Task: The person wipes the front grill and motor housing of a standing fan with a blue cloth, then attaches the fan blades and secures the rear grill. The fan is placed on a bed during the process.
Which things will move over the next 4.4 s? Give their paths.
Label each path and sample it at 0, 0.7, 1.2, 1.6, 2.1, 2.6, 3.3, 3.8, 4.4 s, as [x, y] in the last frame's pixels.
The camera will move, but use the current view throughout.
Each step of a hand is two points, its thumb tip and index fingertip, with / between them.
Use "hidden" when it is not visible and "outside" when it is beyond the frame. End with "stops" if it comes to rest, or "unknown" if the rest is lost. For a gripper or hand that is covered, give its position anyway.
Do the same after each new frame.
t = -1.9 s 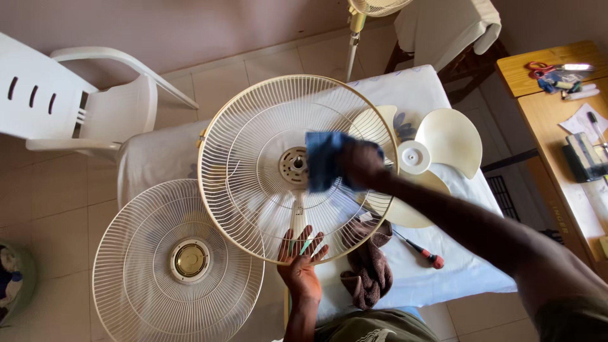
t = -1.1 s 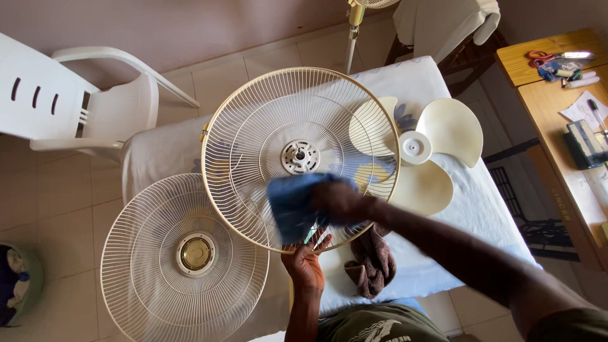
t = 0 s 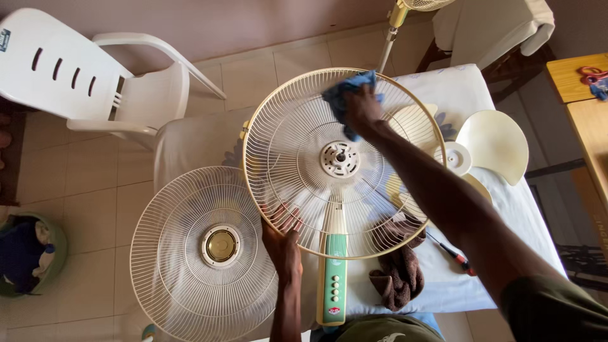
blue cloth: [346, 98] [259, 168] [260, 191] [263, 149] [360, 222] [333, 236] [498, 269] [448, 221] [448, 221]
brown towel: [399, 266] [399, 266] [399, 266] [399, 266] [399, 266] [399, 266] [399, 266] [398, 275] [375, 152]
left hand: [299, 233]/[267, 201] [298, 232]/[266, 200] [295, 233]/[265, 204] [295, 233]/[265, 204] [292, 233]/[262, 204] [290, 226]/[263, 206] [364, 273]/[355, 256] [391, 290]/[392, 274] [292, 227]/[289, 211]
right hand: [342, 117]/[343, 104] [274, 176]/[269, 171] [277, 207]/[267, 200] [280, 168]/[279, 162] [379, 220]/[366, 216] [347, 234]/[341, 229] [492, 255]/[499, 246] [409, 297]/[416, 263] [367, 174]/[378, 153]

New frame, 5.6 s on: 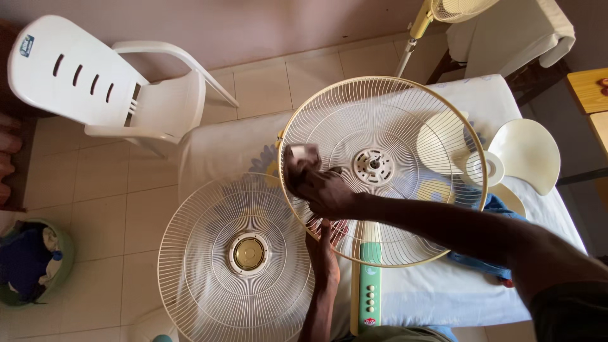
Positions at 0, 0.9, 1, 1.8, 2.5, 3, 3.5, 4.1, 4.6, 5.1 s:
brown towel: [302, 167] [396, 188] [379, 209] [397, 108] [342, 95] [397, 108] [401, 123] [390, 107] [428, 136] [429, 163]
left hand: [326, 222]/[318, 211] [341, 235]/[320, 218] [362, 245]/[336, 221] [360, 255]/[334, 224] [364, 251]/[334, 218] [360, 249]/[335, 218] [356, 247]/[333, 219] [360, 252]/[335, 220] [356, 247]/[340, 221] [357, 247]/[354, 219]
right hand: [309, 191]/[297, 184] [400, 219]/[389, 194] [416, 223]/[393, 204] [395, 123]/[390, 105] [342, 114]/[334, 112] [381, 140]/[374, 133] [420, 129]/[410, 117] [402, 112]/[392, 107] [417, 156]/[422, 167] [432, 160]/[428, 152]

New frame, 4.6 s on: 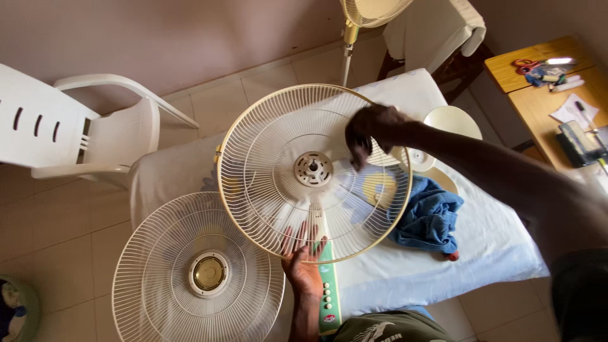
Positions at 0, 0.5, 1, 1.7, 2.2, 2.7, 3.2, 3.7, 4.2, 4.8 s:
brown towel: [359, 136] [369, 160] [351, 147] [286, 204] [262, 153] [261, 201] [308, 213] [331, 196] [333, 143] [340, 184]
left hand: [307, 250]/[294, 227] [307, 250]/[305, 224] [308, 250]/[300, 227] [282, 237]/[273, 225] [278, 232]/[258, 220] [279, 231]/[257, 220] [268, 234]/[255, 220] [283, 236]/[274, 224] [332, 249]/[316, 224] [324, 252]/[310, 225]
right hand: [351, 156]/[358, 166] [370, 157]/[365, 150] [362, 153]/[353, 144] [289, 206]/[286, 204] [274, 135]/[277, 132] [258, 203]/[252, 206] [314, 212]/[310, 209] [341, 205]/[335, 203] [336, 147]/[328, 139] [350, 180]/[348, 177]

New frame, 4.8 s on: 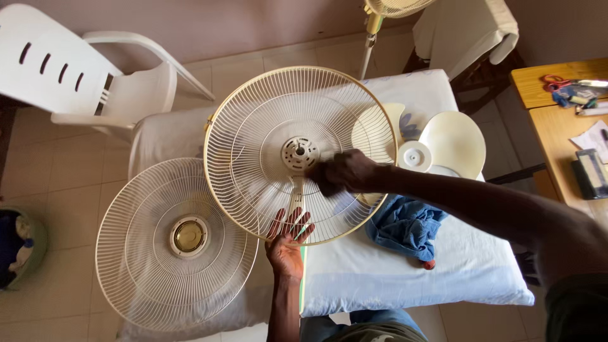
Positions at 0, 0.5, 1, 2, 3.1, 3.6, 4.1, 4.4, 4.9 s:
cream fan body with rear grille: [299, 154] [303, 152] [293, 158] [302, 156] [313, 158] [314, 160] [323, 178] [309, 173] [306, 169]
brown towel: [328, 176] [345, 171] [325, 214] [370, 259] stops
left hand: [289, 236]/[285, 209] [292, 234]/[288, 207] [278, 232]/[280, 211] [310, 228]/[291, 204] [314, 211]/[298, 195] [314, 218]/[301, 200] [324, 223]/[323, 203] [319, 205]/[320, 201] [319, 201]/[320, 199]
right hand: [335, 173]/[334, 169] [350, 192]/[347, 182] [344, 238]/[341, 221] [401, 218]/[384, 211] [396, 156]/[369, 144] [375, 170]/[357, 166] [381, 197]/[366, 177] [371, 196]/[371, 174] [361, 188]/[366, 172]

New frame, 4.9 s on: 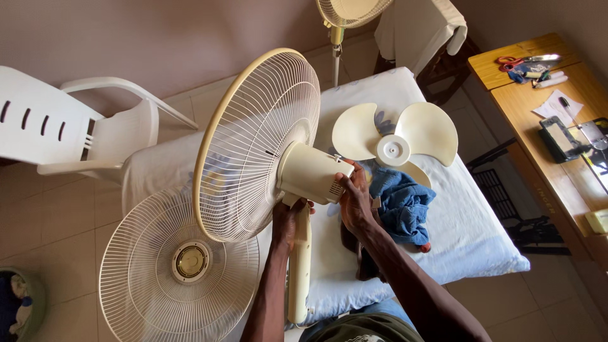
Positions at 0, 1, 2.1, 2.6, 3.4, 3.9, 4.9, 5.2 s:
cream fan body with rear grille: [288, 169] [295, 174] [265, 172] [284, 172] [280, 170] [266, 172] [264, 166] [258, 165]
blue cloth: [402, 204] [399, 172] [288, 150] [313, 124] [306, 109] [292, 110] [301, 133] [310, 151]
left hand: [305, 196]/[307, 196] [307, 201]/[309, 201] [304, 204]/[311, 205] [297, 197]/[307, 203] [293, 195]/[300, 200] [277, 198]/[291, 201] [279, 195]/[290, 195] [276, 194]/[289, 193]
right hand: [340, 175]/[343, 161] [443, 155]/[435, 151] [279, 152]/[289, 120] [313, 119]/[319, 88] [311, 113]/[306, 88] [292, 112]/[288, 89] [285, 160]/[294, 135] [290, 175]/[294, 156]

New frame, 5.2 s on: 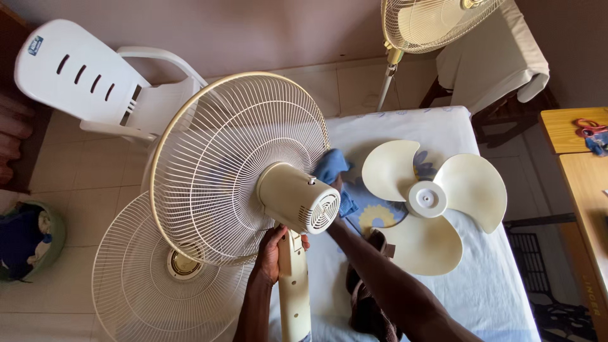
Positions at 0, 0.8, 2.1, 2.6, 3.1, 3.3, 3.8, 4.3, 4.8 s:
cream fan body with rear grille: [272, 188] [276, 191] [284, 207] [280, 203] [283, 203] [289, 205] [294, 204] stops
blue cloth: [333, 176] [331, 240] [342, 136] [317, 166] [316, 158] [326, 138] [323, 129] [321, 120] [314, 167]
left hand: [283, 226]/[297, 225] [287, 227]/[303, 231] [295, 240]/[310, 246] [295, 239]/[306, 242] [298, 238]/[311, 242] [301, 238]/[315, 243] [306, 238]/[318, 247] [308, 240]/[320, 243] [319, 241]/[327, 240]
right hand: [305, 201]/[315, 181] [313, 224]/[312, 208] [342, 120]/[343, 111] [334, 164]/[319, 150] [311, 161]/[314, 142] [318, 113]/[326, 97] [316, 124]/[319, 105] [303, 149]/[307, 126] [280, 195]/[307, 173]

